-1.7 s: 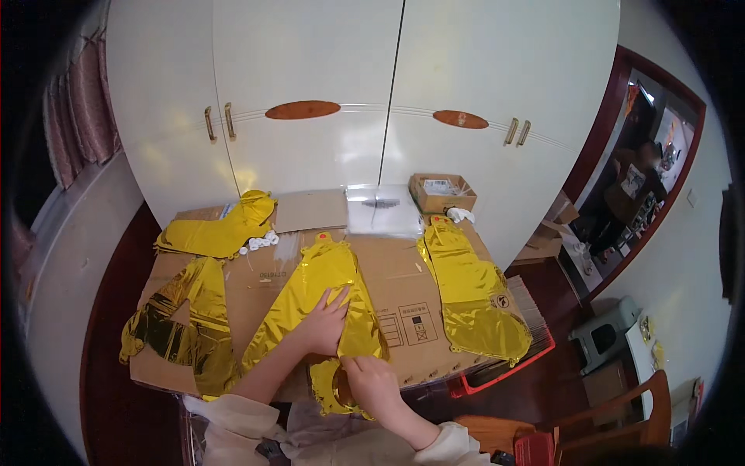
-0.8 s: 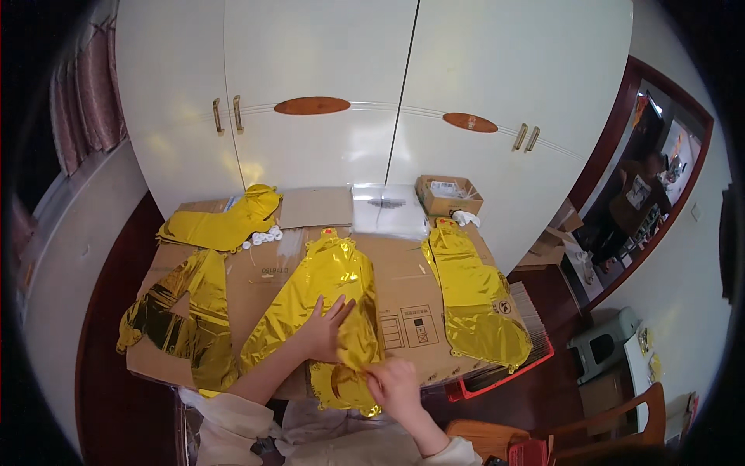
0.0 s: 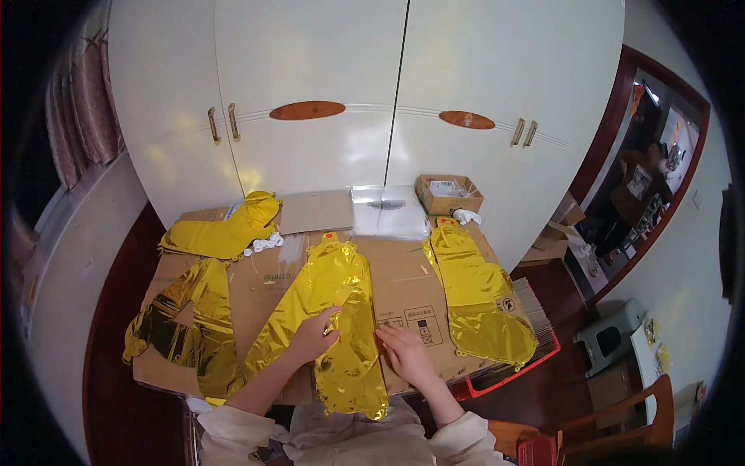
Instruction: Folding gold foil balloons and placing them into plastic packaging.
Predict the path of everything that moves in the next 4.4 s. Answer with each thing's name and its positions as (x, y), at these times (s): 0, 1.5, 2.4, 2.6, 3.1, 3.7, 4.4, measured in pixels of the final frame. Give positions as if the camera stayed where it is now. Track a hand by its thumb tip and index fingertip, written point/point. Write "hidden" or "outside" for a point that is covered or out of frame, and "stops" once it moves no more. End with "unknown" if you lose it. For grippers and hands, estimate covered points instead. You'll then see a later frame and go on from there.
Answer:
left hand: (337, 335)/(338, 309) (367, 289)/(356, 290) (366, 273)/(359, 272) (366, 273)/(361, 272) (376, 315)/(373, 283) (377, 318)/(366, 284) (369, 313)/(362, 264)
right hand: (387, 348)/(379, 332) (374, 352)/(372, 338) (377, 361)/(368, 350) (377, 361)/(368, 350) (377, 360)/(369, 350) (377, 360)/(370, 352) (382, 361)/(373, 356)

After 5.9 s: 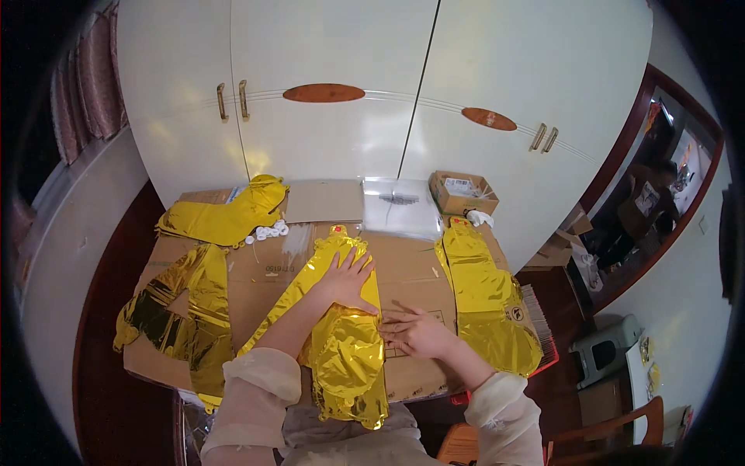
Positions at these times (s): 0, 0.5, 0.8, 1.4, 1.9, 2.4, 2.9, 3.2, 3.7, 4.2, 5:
right hand: (394, 345)/(383, 334) (410, 363)/(393, 359) (406, 371)/(393, 363) (380, 351)/(380, 335) (381, 349)/(379, 335) (382, 348)/(380, 336) (386, 337)/(386, 318) (373, 325)/(381, 298) (379, 322)/(385, 295) (380, 323)/(387, 296) (360, 333)/(354, 310)

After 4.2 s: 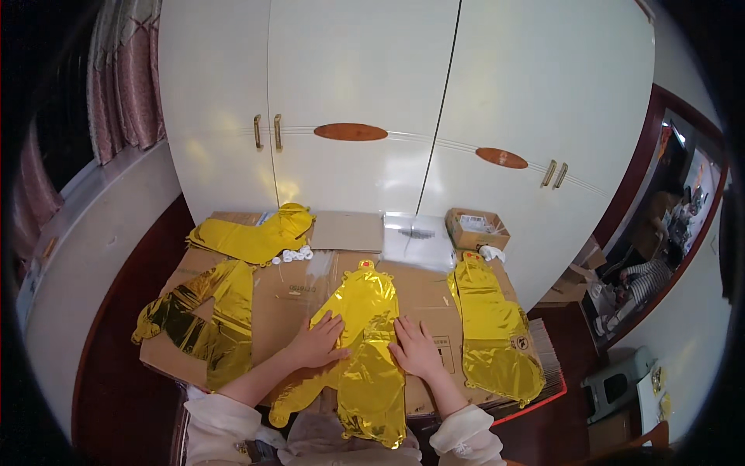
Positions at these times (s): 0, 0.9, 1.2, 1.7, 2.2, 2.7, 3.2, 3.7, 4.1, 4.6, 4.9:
left hand: (348, 354)/(340, 323) (285, 381)/(262, 364) (288, 379)/(274, 368) (368, 388)/(355, 381) (348, 337)/(346, 322) (346, 331)/(344, 303) (348, 339)/(345, 303) (347, 345)/(346, 304) unknown
right hand: (391, 345)/(399, 320) (371, 351)/(367, 331) (354, 360)/(347, 346) (364, 342)/(365, 327) (372, 349)/(367, 342) (371, 354)/(366, 348) (373, 354)/(368, 348) (361, 366)/(352, 348) (351, 392)/(338, 375) (352, 399)/(334, 388) (351, 400)/(334, 389)

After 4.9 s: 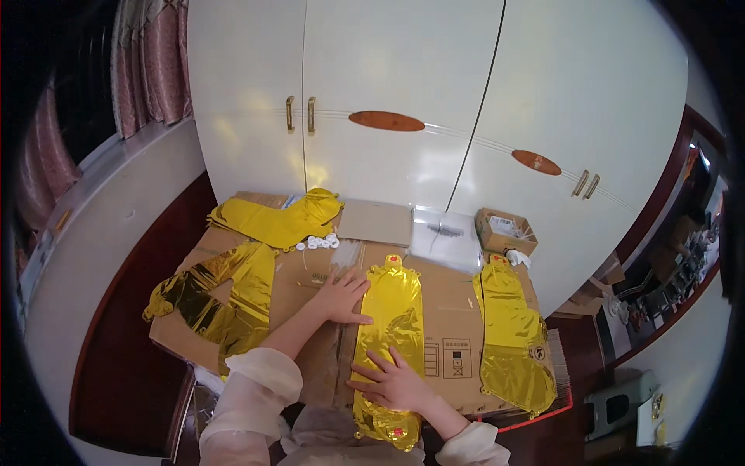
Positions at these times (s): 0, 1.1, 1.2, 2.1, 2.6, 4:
left hand: (369, 322)/(366, 281) (371, 354)/(379, 312) (371, 353)/(378, 311) (365, 328)/(366, 291) (359, 345)/(367, 291) (372, 324)/(365, 281)
right hand: (366, 396)/(349, 383) (390, 354)/(387, 337) (387, 356)/(385, 338) (384, 358)/(385, 339) (386, 359)/(386, 340) (366, 399)/(349, 385)

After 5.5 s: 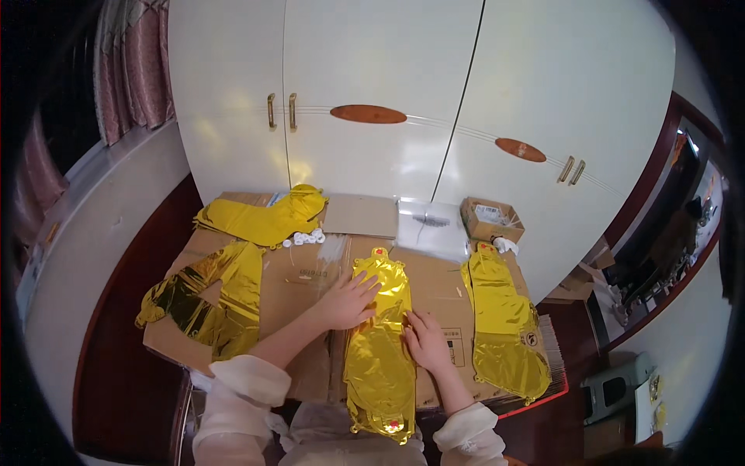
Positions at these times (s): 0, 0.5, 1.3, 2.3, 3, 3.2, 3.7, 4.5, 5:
grey cardboard backing card: (360, 216) (360, 216) (360, 212) (384, 301) (389, 284) (391, 284) (382, 279) (344, 210) (357, 210)
grey cardboard backing card: hidden hidden hidden hidden hidden hidden (391, 282) (464, 266) (450, 265)
left hand: (374, 317)/(375, 287) (349, 286)/(350, 272) (350, 231)/(347, 229) (373, 330)/(380, 329) (342, 295)/(349, 295) (343, 297)/(349, 298) (336, 293)/(339, 292) (310, 206)/(312, 206) (332, 199)/(319, 195)
right hand: (406, 332)/(408, 313) (400, 338)/(398, 319) (402, 337)/(401, 321) (435, 302)/(438, 290) (426, 307)/(435, 287) (425, 311)/(442, 287) (422, 313)/(439, 291) (471, 310)/(477, 307) (466, 308)/(473, 303)

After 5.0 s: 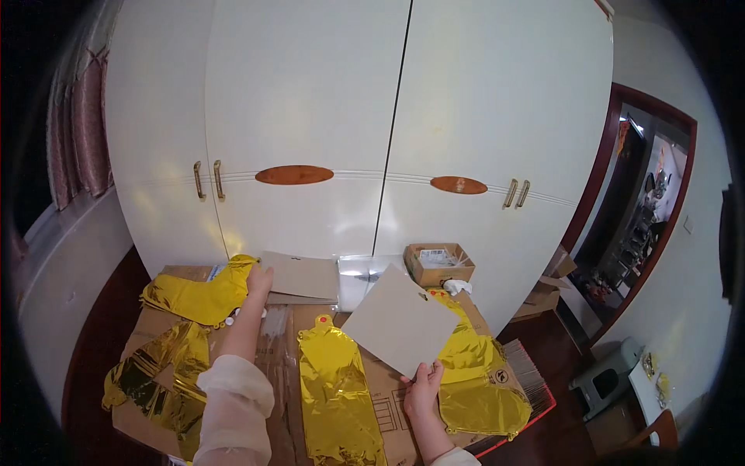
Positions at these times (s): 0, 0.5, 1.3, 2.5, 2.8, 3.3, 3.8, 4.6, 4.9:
grey cardboard backing card: (399, 322) (387, 322) (334, 384) (332, 387) (332, 386) (332, 386) (334, 386) (381, 404) (377, 403)
left hand: (271, 266)/(259, 263) outside (329, 397)/(343, 382) (338, 410)/(347, 388) (338, 410)/(347, 387) (337, 411)/(346, 387) (339, 410)/(347, 388) (326, 396)/(337, 375) (331, 398)/(341, 379)
right hand: (424, 362)/(431, 355) (417, 361)/(425, 351) (377, 396)/(386, 374) (372, 405)/(368, 390) (371, 404)/(368, 391) (371, 405)/(368, 391) (403, 464)/(375, 445) (355, 372)/(357, 364) (350, 369)/(354, 358)

